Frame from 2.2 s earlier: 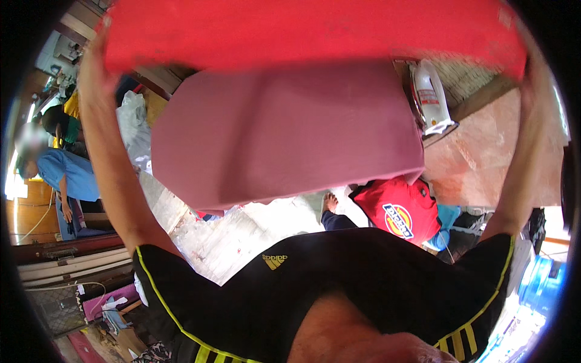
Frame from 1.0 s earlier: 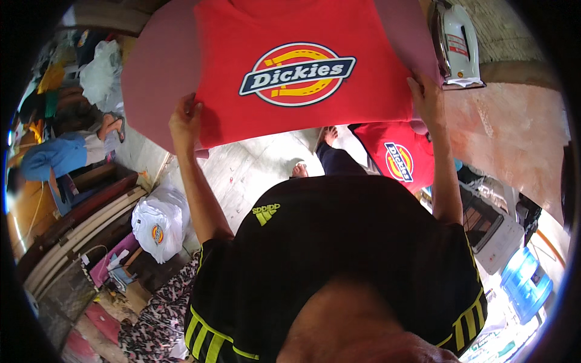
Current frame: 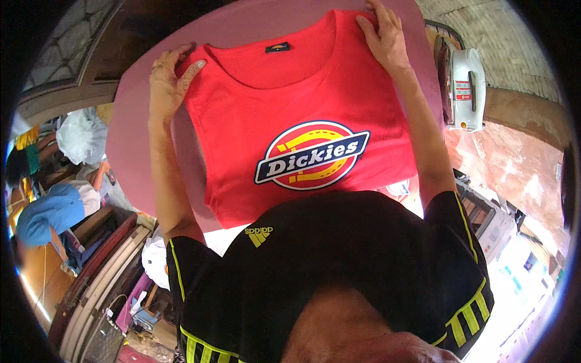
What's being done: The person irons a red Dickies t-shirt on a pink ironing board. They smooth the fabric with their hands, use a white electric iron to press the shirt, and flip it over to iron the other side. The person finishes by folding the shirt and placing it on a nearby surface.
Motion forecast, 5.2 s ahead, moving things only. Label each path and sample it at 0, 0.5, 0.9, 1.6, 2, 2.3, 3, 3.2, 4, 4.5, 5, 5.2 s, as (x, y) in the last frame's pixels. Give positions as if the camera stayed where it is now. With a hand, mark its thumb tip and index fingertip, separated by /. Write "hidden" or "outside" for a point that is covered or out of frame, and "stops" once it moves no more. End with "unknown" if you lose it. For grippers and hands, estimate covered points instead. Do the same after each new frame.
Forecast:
red sleeveless Dickies shirt: (309, 150) (305, 149) (308, 146) (332, 168) (330, 164) (351, 146) (318, 154) (305, 157) (314, 155) (302, 143) (329, 246) (267, 182)
left hand: (201, 63)/(189, 50) (194, 43)/(191, 42) (233, 79)/(211, 56) (377, 88)/(374, 55) (344, 70)/(344, 35) (360, 59)/(360, 29) (388, 146)/(385, 112) (332, 169)/(302, 146) (204, 187)/(189, 185) (218, 211)/(195, 221) (204, 215)/(193, 190) (118, 165)/(119, 139)
right hand: (364, 17)/(371, 6) outside (361, 32)/(354, 19) (408, 105)/(416, 93) (388, 119)/(390, 110) (394, 114)/(402, 111) (406, 119)/(405, 112) (400, 116)/(397, 110) (412, 171)/(410, 166) (376, 175)/(375, 167) (461, 143)/(446, 132) (454, 24)/(434, 15)

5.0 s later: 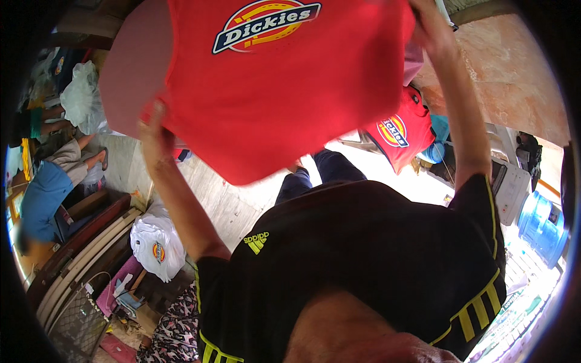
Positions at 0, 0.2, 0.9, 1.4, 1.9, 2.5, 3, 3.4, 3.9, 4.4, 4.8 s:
red sleeveless Dickies shirt: (277, 77) (216, 38) (216, 27) (216, 27) (216, 27) (216, 27) (216, 27) outside outside (295, 116) (281, 83)
pink ironing board cover: (136, 68) (136, 68) (263, 67) (262, 85) (255, 91) (134, 80) stops
left hand: (160, 98)/(157, 85) (103, 51)/(111, 42) (235, 109)/(235, 104) (251, 148)/(255, 153) (259, 166)/(270, 167) (258, 113)/(241, 98) (236, 76)/(219, 59) (200, 68)/(176, 63) (195, 59)/(170, 47) (206, 222)/(210, 207) (240, 169)/(235, 162)
right hand: outside outside (349, 72)/(342, 69) (363, 110)/(359, 112) (362, 112)/(359, 111) (351, 94)/(347, 95) (338, 22)/(341, 7) outside unknown

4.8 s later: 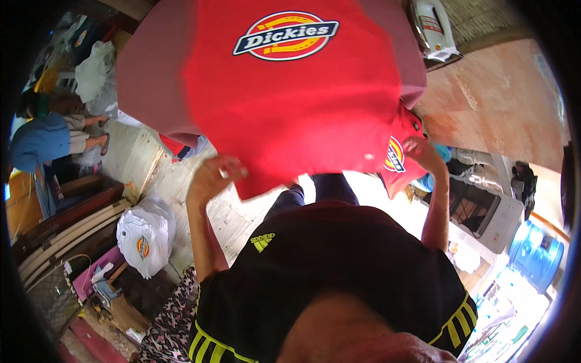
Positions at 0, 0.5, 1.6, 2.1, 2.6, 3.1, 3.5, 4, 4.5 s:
red sleeveless Dickies shirt: (292, 91) (293, 40) (283, 23) (302, 21) (302, 32) (298, 43) (288, 44) (286, 40) (288, 38)
white electric iron: (433, 32) (433, 32) (433, 32) (433, 32) (430, 35) (388, 39) (369, 27) (368, 18) outside
left hand: (240, 168)/(236, 162) (191, 69)/(184, 73) outside (351, 6)/outside (345, 5)/outside outside outside outside outside
right hand: (405, 150)/(405, 142) (381, 34)/(387, 32) outside (408, 1)/outside (428, 9)/(428, 14) (396, 27)/(404, 22) (375, 12)/(387, 12) (370, 1)/(383, 1) outside

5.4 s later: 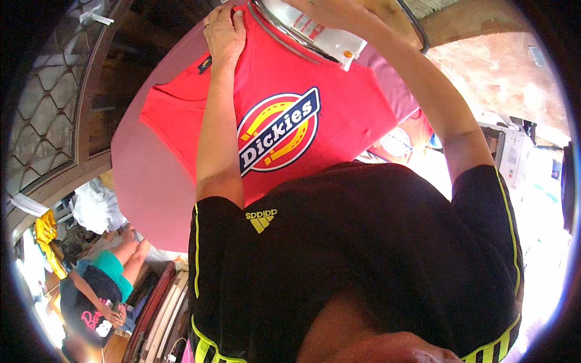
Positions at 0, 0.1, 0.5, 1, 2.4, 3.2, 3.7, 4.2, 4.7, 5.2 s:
white electric iron: (309, 29) (307, 25) (314, 32) (283, 23) (213, 75) (227, 43) (227, 43) (188, 99) (185, 123) (181, 117)
left hand: (243, 11)/(236, 3) (243, 10)/(235, 4) (233, 10)/(229, 6) (159, 101)/(149, 95) (152, 92)/(149, 95) (146, 97)/(145, 101) (155, 95)/(148, 98) (145, 95)/(146, 93) (142, 105)/(144, 103) (143, 105)/(147, 104)
right hand: outside outside (294, 15)/(298, 2) (273, 11)/outside (213, 57)/(209, 43) (223, 27)/(222, 23) (217, 32)/(220, 27) (164, 89)/(174, 69) (142, 105)/(159, 90) (135, 93)/(154, 78)

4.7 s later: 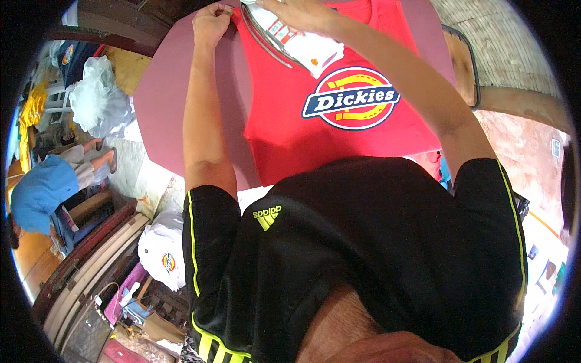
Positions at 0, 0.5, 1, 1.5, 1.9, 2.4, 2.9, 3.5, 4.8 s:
white electric iron: (290, 38) (288, 33) (305, 21) (273, 22) (276, 30) (265, 95) (265, 164) (276, 105) (403, 42)
left hand: (226, 11)/(227, 11) (230, 10)/(236, 11) (229, 14)/(236, 15) (204, 66)/(198, 79) (247, 131)/(242, 141) (259, 165)/(241, 164) (249, 201)/(240, 203) (243, 183)/(232, 178) (293, 34)/(270, 11)
right hand: outside/(272, 2) outside outside/(302, 2) (244, 5)/outside (276, 16)/(276, 6) (273, 85)/(264, 68) (276, 156)/(259, 139) (264, 106)/(257, 79) (416, 37)/(410, 23)

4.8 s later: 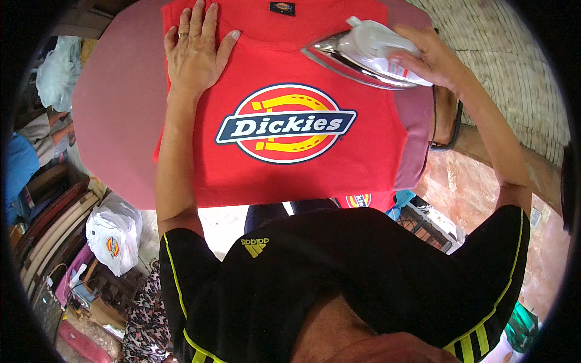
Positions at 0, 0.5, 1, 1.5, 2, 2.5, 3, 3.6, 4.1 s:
white electric iron: (372, 56) (383, 64) (382, 58) (352, 46) (256, 28) (225, 11) (379, 14) (334, 18) (317, 10)
left hand: (230, 32)/(208, 3) (232, 34)/(210, 3) (231, 36)/(207, 6) (213, 22)/outside (183, 15)/outside (178, 9)/outside (242, 15)/outside (224, 12)/outside (223, 11)/outside
right hand: (391, 53)/(389, 34) (401, 65)/(396, 52) (397, 55)/(397, 46) (364, 41)/(367, 25) (237, 9)/outside outside outside outside outside

